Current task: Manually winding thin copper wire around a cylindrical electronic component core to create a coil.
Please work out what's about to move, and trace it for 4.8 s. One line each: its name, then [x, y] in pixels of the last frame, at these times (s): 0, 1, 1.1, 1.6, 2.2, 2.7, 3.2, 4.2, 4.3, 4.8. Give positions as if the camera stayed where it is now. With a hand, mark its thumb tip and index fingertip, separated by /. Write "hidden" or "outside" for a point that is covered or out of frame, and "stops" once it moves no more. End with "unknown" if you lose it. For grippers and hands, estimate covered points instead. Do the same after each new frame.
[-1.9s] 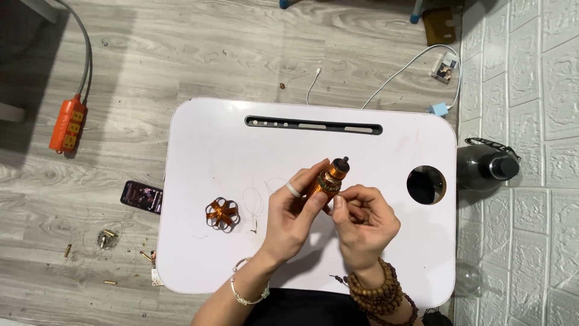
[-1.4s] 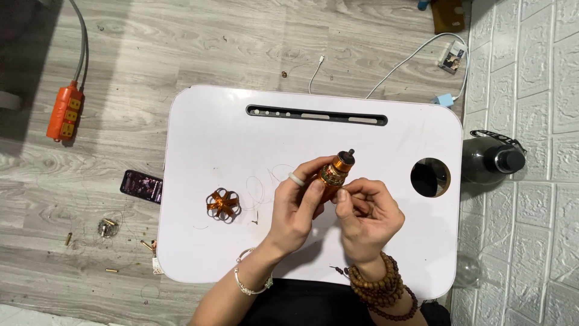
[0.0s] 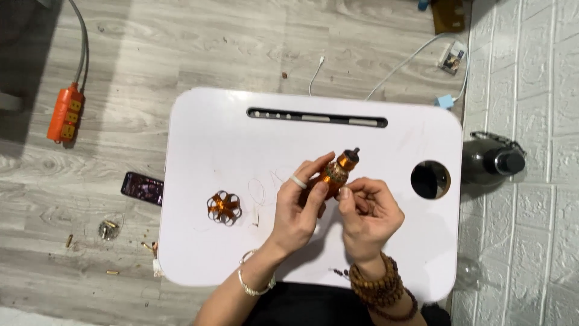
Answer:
copper-wound cylindrical core: [336, 174] [334, 212] [333, 221] [330, 237] [326, 238] [310, 229] [303, 207] [404, 309] [403, 319] outside
thin copper wire: [261, 190] [249, 231] [245, 244] [250, 255] [241, 243] hidden hidden [249, 296] [248, 295] [243, 288]
left hand: [323, 181]/[330, 152] [336, 241]/[329, 191] [332, 249]/[330, 201] [318, 251]/[334, 212] [310, 242]/[325, 207] [296, 235]/[315, 205] [288, 211]/[303, 187] [374, 323]/[414, 280] outside/[417, 289] outside/[400, 291]
right hand: [343, 185]/[346, 186] [345, 233]/[351, 225] [344, 245]/[352, 237] [335, 256]/[336, 255] [340, 250]/[341, 248] [320, 249]/[324, 243] [309, 221]/[310, 222] [413, 290]/[425, 285] [410, 290]/[423, 285] [406, 293]/[418, 282]

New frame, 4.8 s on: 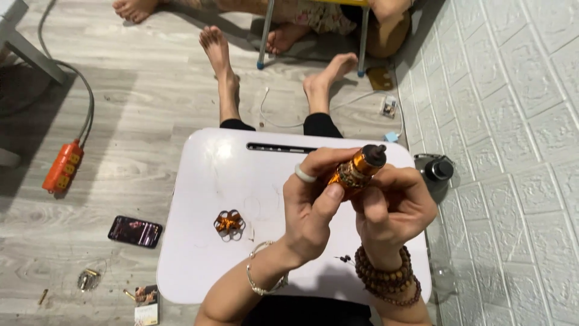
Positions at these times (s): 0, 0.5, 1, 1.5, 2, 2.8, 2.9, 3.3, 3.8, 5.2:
copper-wound cylindrical core: [354, 172] [355, 169] [355, 160] [349, 157] [343, 158] [350, 156] [348, 156] [346, 160] [348, 157] [341, 165]
thin copper wire: [265, 210] [262, 203] hidden hidden hidden hidden hidden hidden hidden [327, 221]
left hand: [341, 187]/[358, 149] [357, 191]/[357, 147] [351, 175]/[352, 134] [341, 171]/[349, 132] [329, 167]/[345, 136] [339, 162]/[349, 129] [332, 162]/[347, 132] [345, 176]/[348, 131] [332, 163]/[347, 130] [333, 181]/[348, 140]
right hand: [368, 185]/[375, 184] [372, 181]/[374, 181] [366, 171]/[367, 169] [360, 168]/[364, 166] [355, 172]/[357, 169] [359, 168]/[363, 166] [359, 170]/[361, 166] [360, 172]/[362, 169] [357, 171]/[361, 167] [349, 177]/[352, 175]

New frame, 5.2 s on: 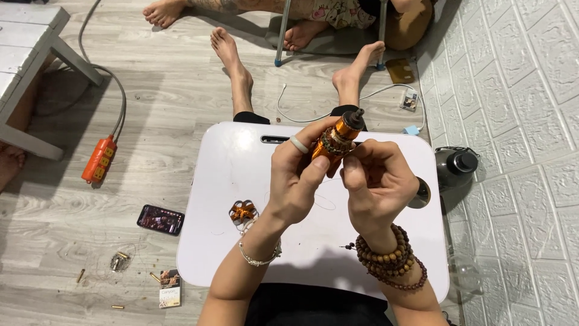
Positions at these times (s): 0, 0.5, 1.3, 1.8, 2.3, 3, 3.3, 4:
left hand: [327, 158]/[343, 118] [335, 163]/[343, 121] [337, 163]/[344, 116] [335, 165]/[341, 125] [334, 147]/[343, 107] [335, 158]/[340, 118] [335, 159]/[339, 122] [329, 157]/[340, 120]

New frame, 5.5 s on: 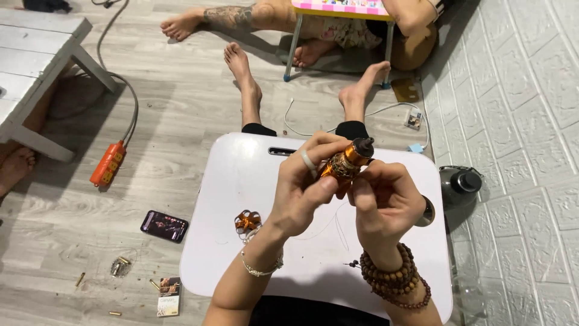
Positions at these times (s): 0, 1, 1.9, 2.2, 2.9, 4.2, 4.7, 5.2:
copper-wound cylindrical core: [343, 166] [348, 158] [353, 156] [348, 159] [355, 155] [354, 159] [358, 155] [348, 160]
thin copper wire: [337, 216] [341, 214] [343, 217] [344, 217] [343, 210] [346, 207] [349, 207] [342, 210]
left hand: [335, 181]/[354, 145] [327, 160]/[353, 132] [332, 159]/[355, 128] [355, 181]/[355, 135] [338, 162]/[357, 127] [356, 179]/[352, 128] [340, 162]/[357, 131] [340, 177]/[355, 140]
right hand: [360, 177]/[361, 180] [359, 172]/[363, 171] [361, 171]/[363, 172] [361, 173]/[364, 174] [364, 172]/[365, 171] [365, 171]/[370, 171] [369, 169]/[371, 169] [360, 173]/[364, 173]

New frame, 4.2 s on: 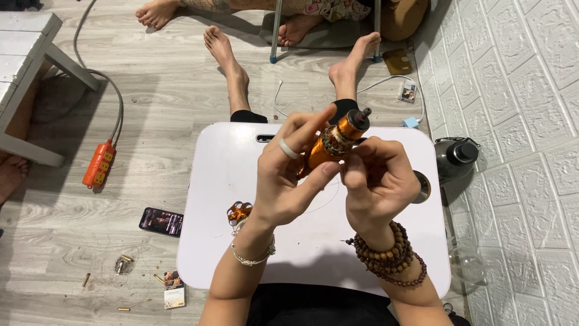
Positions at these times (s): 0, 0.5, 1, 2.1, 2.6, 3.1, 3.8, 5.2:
left hand: [338, 163]/[330, 108] [321, 146]/[337, 111] [321, 162]/[336, 121] [326, 165]/[338, 127] [328, 158]/[331, 109] [309, 155]/[335, 117] [327, 158]/[331, 106] [321, 162]/[332, 123]
right hand: [350, 154]/[355, 153] [354, 151]/[357, 150] [346, 156]/[350, 156] [341, 159]/[345, 160] [345, 154]/[350, 154] [345, 152]/[348, 152] [352, 154]/[357, 153] [340, 157]/[344, 157]

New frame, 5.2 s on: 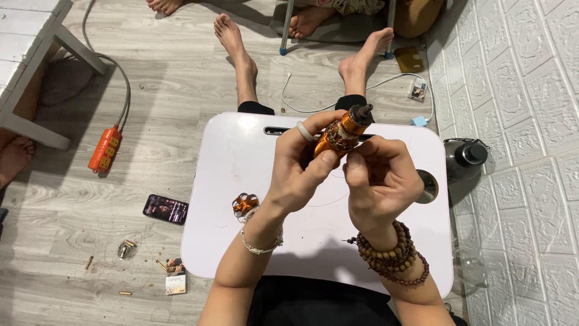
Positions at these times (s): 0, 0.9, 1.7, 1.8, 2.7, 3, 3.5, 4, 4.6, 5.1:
copper-wound cylindrical core: [340, 137] [341, 133] [346, 132] [342, 131] [300, 118] [295, 113] [305, 120] [306, 119] [306, 118] [313, 115]
thin copper wire: [338, 196] [338, 197] [340, 191] [340, 192] [335, 177] [328, 171] [318, 161] [317, 168] hidden hidden
left hand: [334, 155]/[347, 116] [348, 160]/[351, 113] [336, 148]/[350, 110] [347, 150]/[351, 107] [302, 133]/[302, 92] [295, 129]/[296, 87] [304, 137]/[304, 95] [306, 135]/[310, 96] [308, 133]/[307, 93] [314, 126]/[316, 91]
right hand: [353, 151]/[357, 152] [354, 147]/[358, 147] [356, 146]/[357, 147] [355, 146]/[359, 147] [333, 153]/[330, 155] [337, 145]/[331, 143] [329, 151]/[324, 149] [322, 156]/[319, 144] [317, 167]/[314, 161] [336, 153]/[333, 152]

